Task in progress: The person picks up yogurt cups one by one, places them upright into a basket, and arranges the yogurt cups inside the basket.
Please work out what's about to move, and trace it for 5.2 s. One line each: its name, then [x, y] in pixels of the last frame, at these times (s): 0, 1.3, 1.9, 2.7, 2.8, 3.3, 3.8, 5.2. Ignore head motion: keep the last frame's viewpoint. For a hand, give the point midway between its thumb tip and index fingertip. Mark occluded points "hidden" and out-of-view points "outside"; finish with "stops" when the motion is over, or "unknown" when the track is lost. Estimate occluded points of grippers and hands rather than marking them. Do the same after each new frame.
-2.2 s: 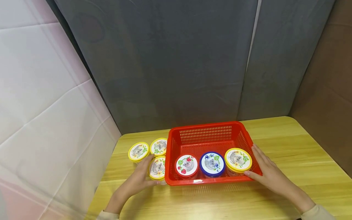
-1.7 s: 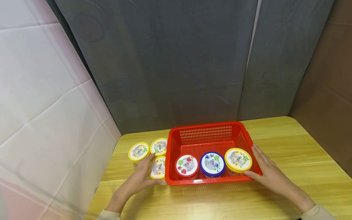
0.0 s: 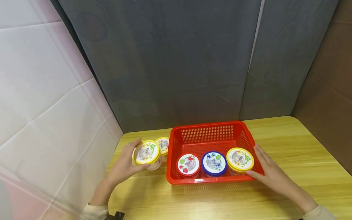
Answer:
yellow-lidded yogurt cup: [148, 155] [167, 137] [179, 134] [187, 139] [187, 140] [188, 143] stops
left hand: [139, 152] [160, 135] [171, 132] [179, 137] [179, 137] [180, 140] [180, 140] [168, 133]

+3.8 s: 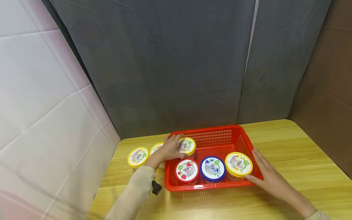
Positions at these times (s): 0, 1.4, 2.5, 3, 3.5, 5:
yellow-lidded yogurt cup: [138, 158] [138, 158] [138, 158] [139, 161] [133, 157] [151, 146]
left hand: [178, 145] [166, 138] [134, 154] [133, 154] [128, 149] [144, 135]

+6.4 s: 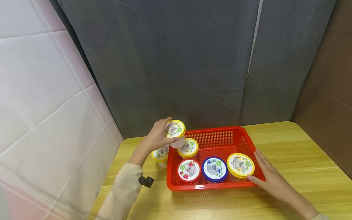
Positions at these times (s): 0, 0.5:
yellow-lidded yogurt cup: [175, 131] [185, 131]
left hand: [168, 129] [177, 128]

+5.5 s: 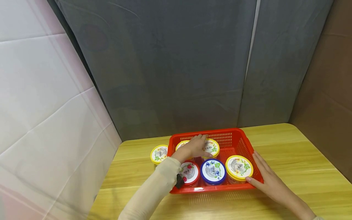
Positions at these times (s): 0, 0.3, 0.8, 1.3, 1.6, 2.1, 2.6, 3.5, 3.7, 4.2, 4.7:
yellow-lidded yogurt cup: [159, 155] [159, 155] [159, 155] [159, 155] [159, 155] [159, 155] [160, 155] [156, 153] [153, 149] [149, 144] [155, 138]
left hand: [202, 145] [201, 143] [187, 137] [166, 141] [159, 145] [155, 150] [155, 153] [150, 149] [147, 145] [143, 138] [150, 132]

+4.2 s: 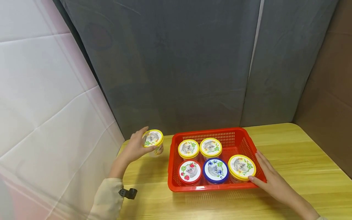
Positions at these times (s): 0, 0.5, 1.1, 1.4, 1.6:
yellow-lidded yogurt cup: [153, 141] [160, 135] [180, 131] [189, 130] [195, 131]
left hand: [146, 137] [153, 131] [173, 127] [181, 126] [187, 127]

